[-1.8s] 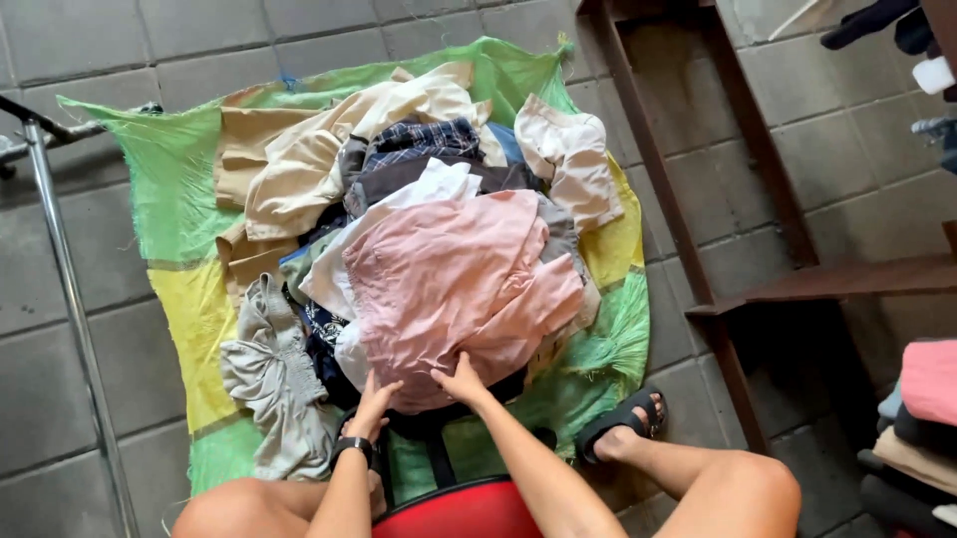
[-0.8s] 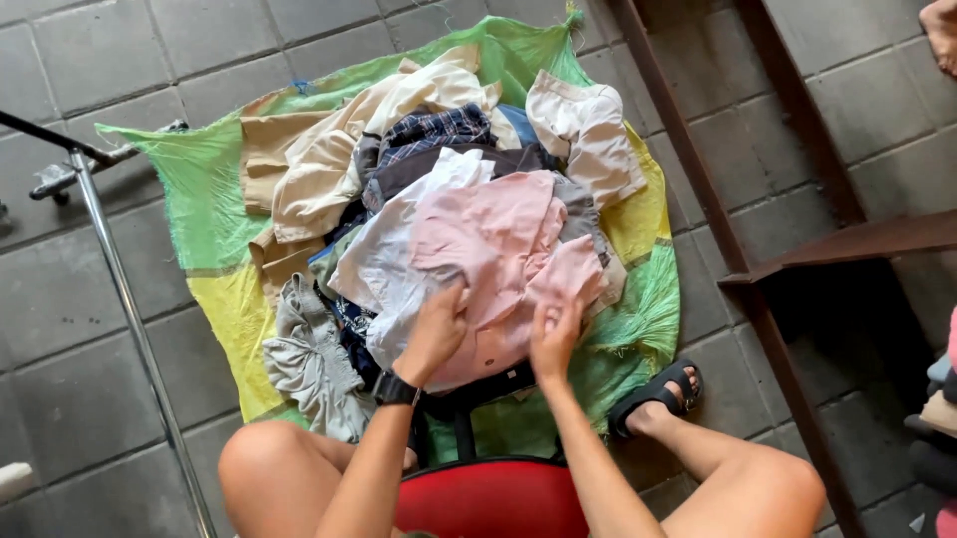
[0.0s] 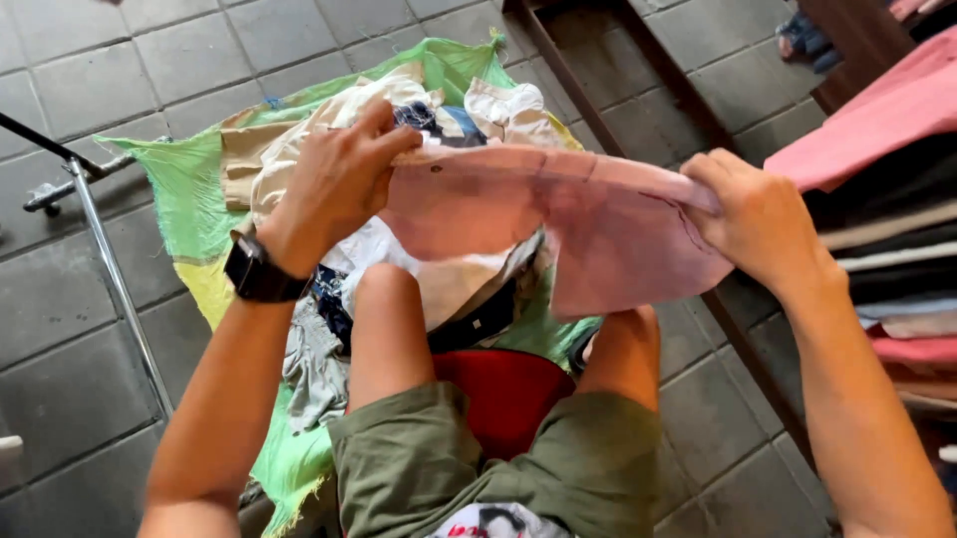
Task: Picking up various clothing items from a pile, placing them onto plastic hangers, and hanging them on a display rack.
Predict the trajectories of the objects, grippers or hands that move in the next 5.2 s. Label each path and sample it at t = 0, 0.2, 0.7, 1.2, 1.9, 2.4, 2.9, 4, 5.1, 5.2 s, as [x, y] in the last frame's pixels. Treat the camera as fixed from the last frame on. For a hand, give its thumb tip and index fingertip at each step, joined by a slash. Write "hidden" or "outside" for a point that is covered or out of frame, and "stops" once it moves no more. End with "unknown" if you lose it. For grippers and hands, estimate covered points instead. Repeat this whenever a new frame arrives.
pink striped shorts: [550, 217] [524, 320] [519, 401] [512, 400] [534, 409] [583, 457] [610, 477] [689, 476] [631, 408] [613, 402]
left hand: [378, 146]/[407, 147] [404, 361]/[418, 355] [425, 459]/[419, 430] [512, 383]/[503, 356] [530, 398]/[525, 371] [589, 443]/[612, 421] [503, 414]/[531, 429] [604, 313]/[637, 343] [558, 290]/[564, 279] [592, 324]/[627, 291]
right hand: [698, 206]/[689, 184] [718, 419]/[686, 392] [559, 471]/[558, 458] [504, 477]/[499, 465] [520, 489]/[517, 479] outside/[565, 527] outside outside [763, 520]/[768, 488] [746, 506]/[759, 477]

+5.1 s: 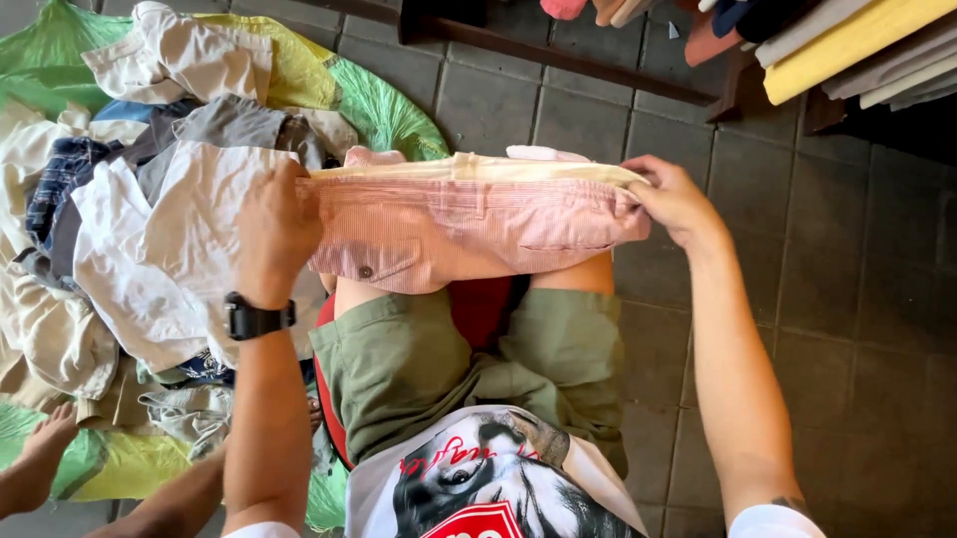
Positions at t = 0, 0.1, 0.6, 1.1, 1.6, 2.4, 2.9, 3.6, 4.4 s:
pink striped shorts: [471, 221] [471, 223] [455, 220] [445, 226] [432, 230] [381, 187] [350, 110] [445, 281] [304, 241]
left hand: [311, 199]/[305, 185] [369, 195]/[354, 139] [561, 206]/[549, 196] [532, 191]/[540, 187] [526, 290]/[546, 249] [214, 108]/[126, 19] [33, 16]/[62, 8] [313, 366]/[311, 360] [119, 323]/[107, 336]
right hand: [629, 193]/[618, 166] [614, 195]/[607, 164] [550, 270]/[559, 247] [541, 276]/[549, 251] [590, 250]/[586, 182] [563, 234]/[535, 186] outside [615, 337]/[602, 299] [485, 255]/[455, 232]

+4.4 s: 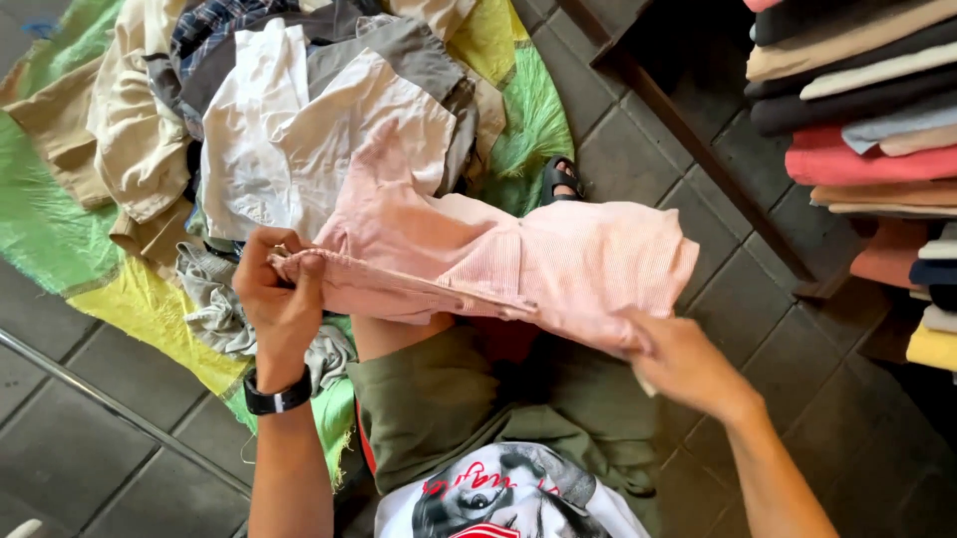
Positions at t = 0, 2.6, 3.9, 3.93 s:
pink striped shorts: [501, 262] [412, 79] [338, 414] [340, 414]
left hand: [313, 250]/[297, 257] [371, 85]/[378, 83] [424, 472]/[403, 462] [425, 473]/[403, 463]

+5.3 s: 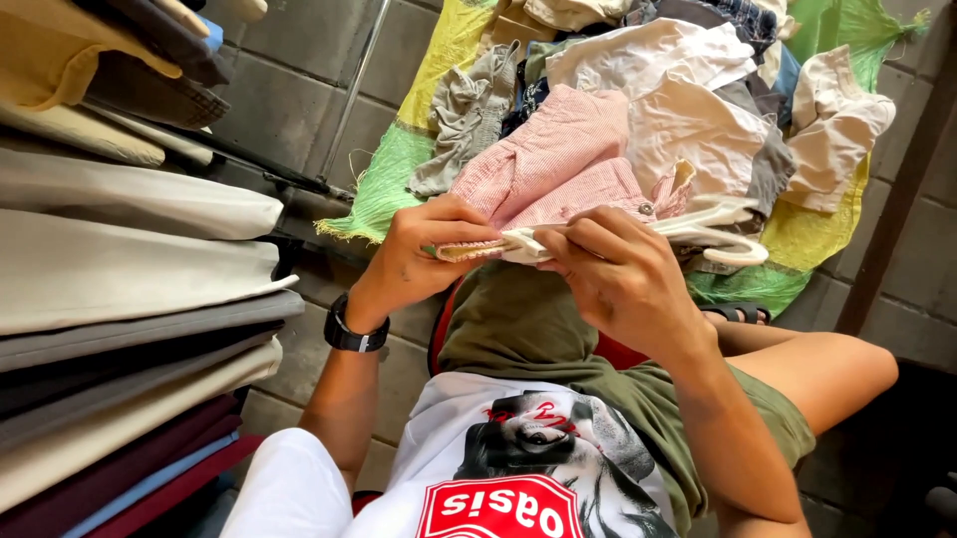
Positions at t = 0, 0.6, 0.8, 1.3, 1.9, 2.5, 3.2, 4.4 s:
pink striped shorts: [561, 172] [538, 171] [538, 168] [566, 165] [582, 178] [555, 196] [562, 188] [562, 183]
white plastic clip hanger: [636, 235] [615, 220] [610, 224] [601, 214] [588, 195] [574, 185] [569, 159] [558, 185]
left hand: [495, 246]/[501, 240] [473, 249]/[479, 252] [475, 243]/[481, 246] [470, 243]/[466, 238] [447, 218]/[445, 215] [470, 206]/[466, 192] [454, 166]/[453, 151] [688, 206]/[685, 203]
right hand: [552, 246]/[546, 248] [532, 249]/[527, 260] [520, 247]/[519, 256] [484, 238]/[503, 243] [478, 236]/[479, 186] [641, 225]/[651, 211] [650, 241]/[653, 219] [659, 260]/[660, 250]

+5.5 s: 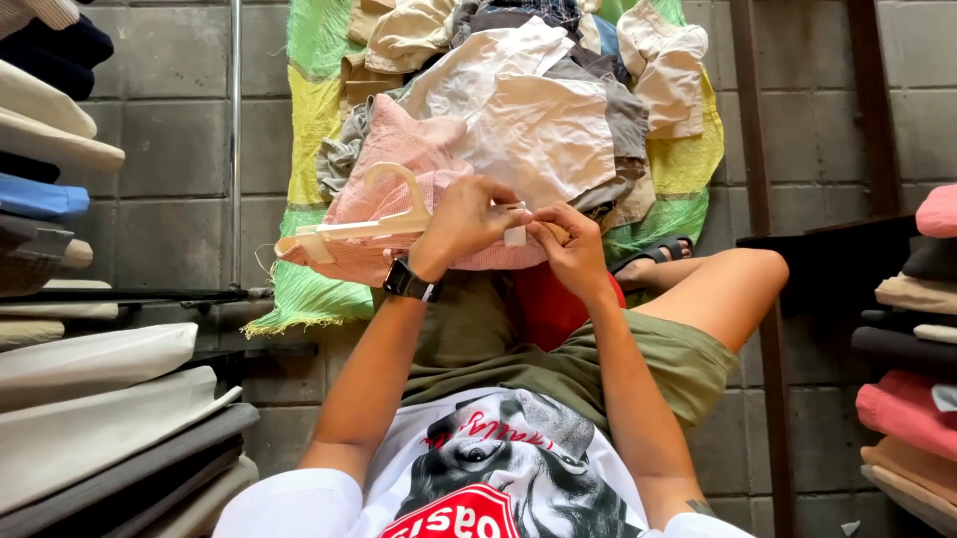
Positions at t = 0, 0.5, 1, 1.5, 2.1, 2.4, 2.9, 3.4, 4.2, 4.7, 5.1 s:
pink striped shorts: [411, 202] [422, 201] [484, 205] [645, 146] [699, 175] [713, 205] [702, 205] [652, 182] [611, 124] [604, 130] [607, 76]
white plastic clip hanger: [407, 224] [436, 222] [537, 173] [770, 102] [853, 122] [895, 188] [871, 224] [754, 184] [561, 117] [555, 89] [593, 72]
left hand: [528, 220]/[523, 213] [402, 231]/[385, 196] [398, 141]/[380, 105] [649, 190]/[632, 98] [647, 243]/[644, 235] [629, 86]/[629, 60] [627, 92]/[627, 82] [629, 90]/[619, 77] [551, 77]/[583, 100] [532, 72]/[550, 102] [589, 50]/[623, 91]
right hand: [530, 222]/[528, 222] [515, 247]/[516, 223] [607, 257]/[615, 204] [784, 218]/[754, 215] [858, 246]/[823, 240] [926, 331]/[883, 312] [890, 353]/[859, 306] [726, 266]/[710, 266] [548, 183]/[588, 136] [484, 239]/[485, 201] [554, 187]/[588, 144]

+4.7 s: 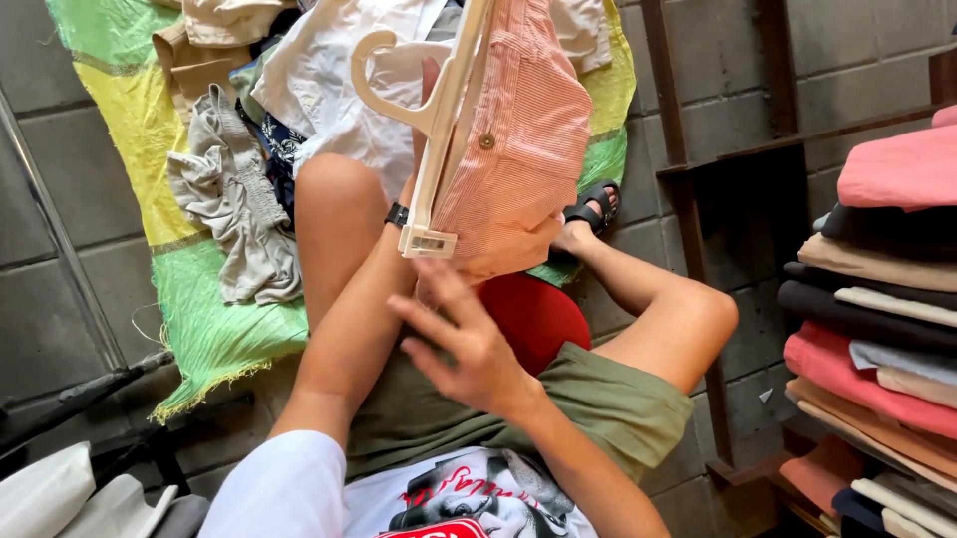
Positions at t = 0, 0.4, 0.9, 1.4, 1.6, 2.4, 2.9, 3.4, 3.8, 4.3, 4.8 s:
pink striped shorts: [516, 157] [508, 102] [685, 120] outside outside outside outside outside outside outside outside
white plastic clip hanger: [446, 112] [490, 99] [878, 60] hidden hidden hidden hidden outside outside outside outside
left hand: [411, 95]/[443, 128] [480, 83]/[532, 128] [627, 272]/[655, 158] outside outside outside outside outside outside outside outside
right hand: [402, 342]/[390, 305] [470, 238]/[499, 179] [808, 175]/[811, 141] unknown

